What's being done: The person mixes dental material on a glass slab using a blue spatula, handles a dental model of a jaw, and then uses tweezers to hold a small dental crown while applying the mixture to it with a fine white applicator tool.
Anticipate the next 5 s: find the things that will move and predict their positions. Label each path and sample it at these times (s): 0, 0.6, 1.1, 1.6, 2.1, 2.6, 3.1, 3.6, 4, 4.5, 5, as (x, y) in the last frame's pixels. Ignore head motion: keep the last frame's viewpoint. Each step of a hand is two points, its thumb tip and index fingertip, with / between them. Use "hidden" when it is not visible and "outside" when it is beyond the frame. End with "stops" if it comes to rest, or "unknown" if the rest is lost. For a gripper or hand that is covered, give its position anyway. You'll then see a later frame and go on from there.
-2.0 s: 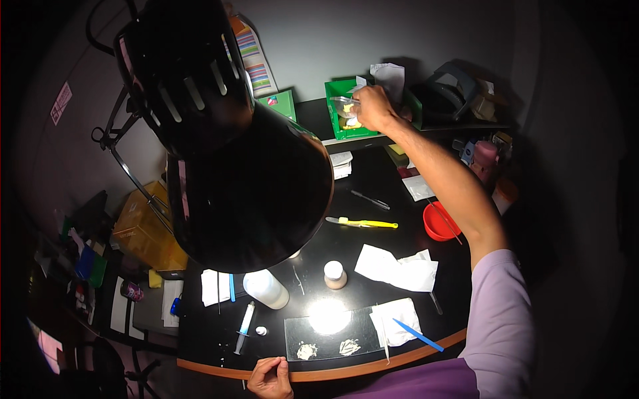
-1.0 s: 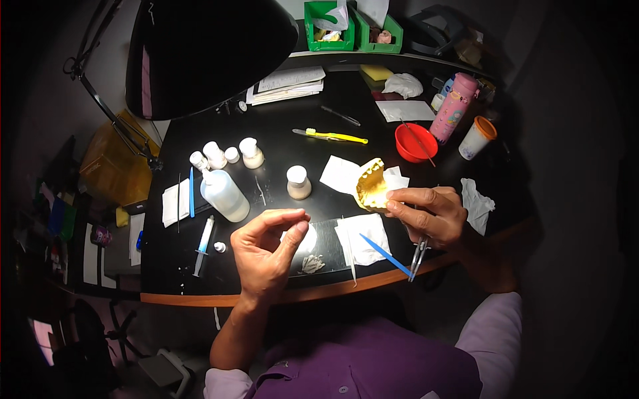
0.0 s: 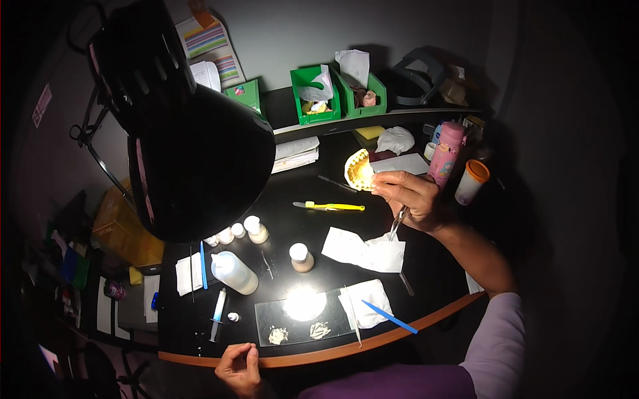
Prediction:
yellow dental jaw model: (359, 171) (340, 146) (343, 151) (342, 151) (322, 108) (308, 97) (314, 98) stops
metal tweezers: (398, 219) (375, 191) (380, 199) (379, 201) (343, 110) (306, 80) (305, 91) (306, 95) (309, 95) (315, 89) hidden
folded white paper slip: (318, 88) (318, 88) (318, 88) (318, 88) (318, 88) (309, 70) (307, 76) (318, 79) stops
small white dental model: hidden hidden hidden hidden hidden hidden hidden hidden hidden (321, 102) (334, 106)
right hand: (379, 194)/(375, 188) (367, 166)/(357, 162) (366, 173)/(361, 167) (364, 175)/(360, 169) (335, 118)/(333, 115) (318, 90)/(313, 87) (325, 95)/(322, 94) (331, 104)/(326, 94) (330, 104)/(329, 98) (323, 95)/(325, 93) (355, 107)/(350, 103)

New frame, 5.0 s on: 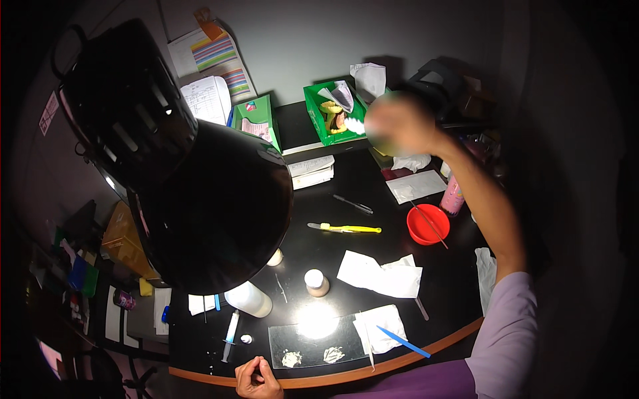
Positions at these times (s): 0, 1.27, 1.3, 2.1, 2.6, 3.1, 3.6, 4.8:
metal tweezers: hidden (418, 326) (417, 328) (412, 328) (412, 340) (411, 341) (415, 341) (422, 334)
small white dental model: (354, 126) (384, 309) (384, 309) (385, 312) (384, 320) (386, 321) stops
left hand: (264, 357)/(258, 356) (378, 318)/(374, 304) (378, 319)/(374, 305) (371, 315)/(369, 309) (369, 321)/(367, 322) (369, 322)/(371, 320) (368, 325)/(370, 320) (374, 324)/(374, 316)
right hand: (377, 127)/(371, 122) (397, 314)/(390, 306) (397, 316)/(390, 308) (394, 318)/(390, 308) (396, 324)/(391, 319) (395, 324)/(393, 320) (396, 327)/(393, 319) (400, 324)/(395, 315)

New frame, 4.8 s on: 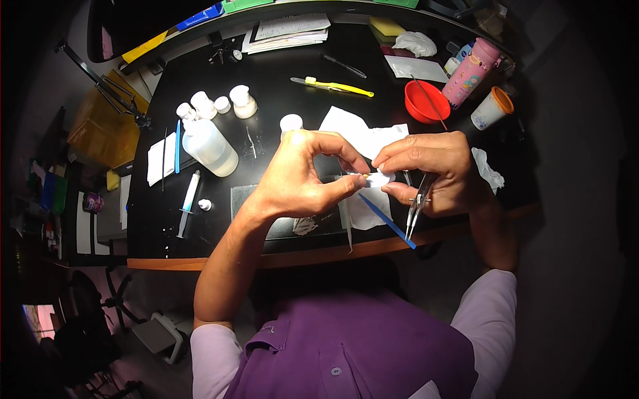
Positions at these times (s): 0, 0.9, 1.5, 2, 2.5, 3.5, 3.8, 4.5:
metal tweezers: (417, 205) outside (343, 64) (322, 214) (300, 240) (299, 243) (297, 245) (260, 271)
small white dental model: (378, 180) outside hidden hidden hidden hidden hidden hidden
small dental crown: (363, 178) (250, 195) (246, 205) (265, 228) (275, 246) (276, 248) (272, 248) (224, 261)
left hand: (359, 182)/(359, 172) (250, 203)/(246, 194) (247, 212)/(243, 201) (260, 237)/(257, 225) (274, 250)/(272, 240) (273, 251)/(273, 242) (270, 251)/(271, 242) (241, 265)/(252, 259)
right hand: (391, 188)/(388, 170) outside outside (336, 222)/(320, 205) (303, 245)/(307, 240) (305, 253)/(302, 227) (302, 255)/(299, 219) (278, 280)/(271, 241)

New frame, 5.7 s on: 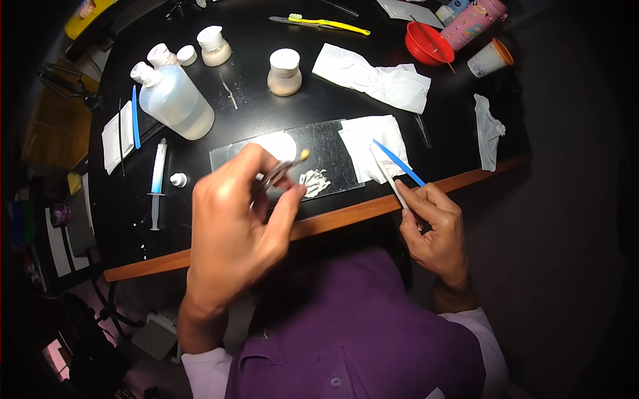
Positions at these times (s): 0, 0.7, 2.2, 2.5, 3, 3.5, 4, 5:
metal tweezers: (274, 176) (357, 118) (351, 154) (355, 162) (346, 143) (350, 138) (329, 146) (222, 245)
small dental crown: (305, 154) (381, 113) (376, 161) (380, 172) (372, 145) (377, 136) (360, 142) (237, 231)
fine white applicator tool: (392, 185) (407, 191) (413, 188) (412, 186) (408, 178) (410, 182) (415, 178) (299, 213)
left hand: (294, 191)/(276, 187) (343, 147)/(339, 131) (352, 166)/(351, 155) (357, 166)/(362, 159) (354, 153)/(350, 144) (356, 147)/(344, 143) (341, 158)/(328, 141) (226, 243)/(223, 230)
right hand: (406, 210)/(397, 180) (413, 200)/(408, 184) (415, 186)/(410, 188) (414, 183)/(407, 187) (405, 183)/(407, 180) (406, 186)/(410, 181) (417, 184)/(415, 181) (328, 213)/(330, 207)

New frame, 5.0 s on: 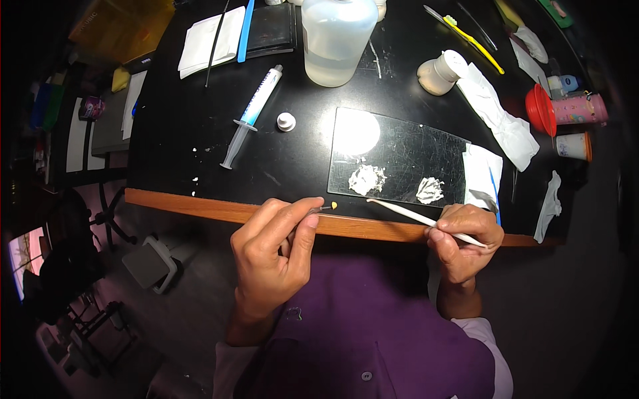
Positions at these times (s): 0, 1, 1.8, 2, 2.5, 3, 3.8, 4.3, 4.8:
metal tweezers: (309, 213) (302, 244) (317, 237) (316, 236) (319, 232) (313, 236) (313, 238) (312, 237) (307, 236)
small dental crown: (333, 205) (329, 222) (335, 230) (335, 228) (336, 222) (335, 214) (335, 215) (334, 214) (328, 213)
fine white applicator tool: (426, 221) (408, 228) (404, 223) (405, 226) (405, 224) (393, 248) (389, 250) (389, 247) (410, 223)
left hand: (313, 214)/(318, 198) (317, 229)/(324, 215) (321, 230)/(330, 214) (322, 229)/(331, 214) (324, 227)/(332, 210) (324, 225)/(327, 204) stops
right hand: (433, 228)/(442, 224) (399, 224)/(402, 221) (397, 224)/(399, 216) (397, 225)/(399, 217) (402, 224)/(402, 217) (385, 254)/(389, 248) (382, 255)/(383, 251) (380, 253)/(382, 247) (400, 226)/(402, 219)

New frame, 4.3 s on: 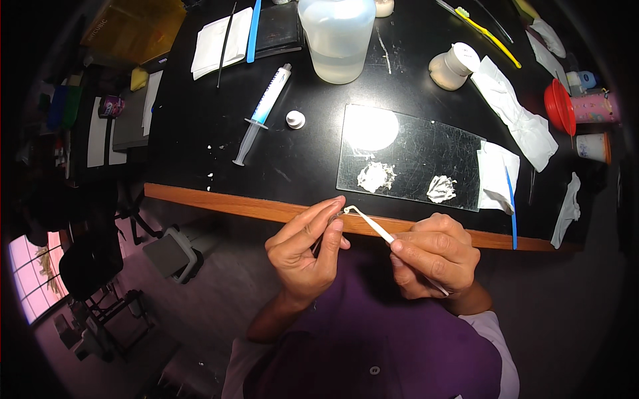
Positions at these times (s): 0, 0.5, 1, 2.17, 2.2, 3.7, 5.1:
metal tweezers: (323, 232) (318, 231) (314, 224) (235, 174) (243, 178) (281, 212) (309, 214)
small dental crown: (346, 210) (340, 209) (338, 203) (247, 147) (253, 156) (302, 194) (335, 201)
fine white applicator tool: (397, 245) (420, 223) (439, 223) (394, 2) (415, 9) (414, 138) (459, 213)
translucent plastic squeeze bottle: (336, 33) (336, 33) (336, 33) (333, 7) (348, 11) (412, 174) (364, 43)
left hand: (335, 221)/(340, 202) (331, 222)/(337, 203) (325, 217)/(330, 199) (249, 181)/(259, 158) (250, 189)/(258, 165) (288, 212)/(294, 197) (313, 213)/(315, 197)
right hand: (389, 251)/(389, 246) (411, 225)/(411, 218) (434, 210)/(430, 201) (307, 45)/(381, 5) (318, 46)/(390, 1) (424, 169)/(415, 161) (470, 226)/(450, 183)

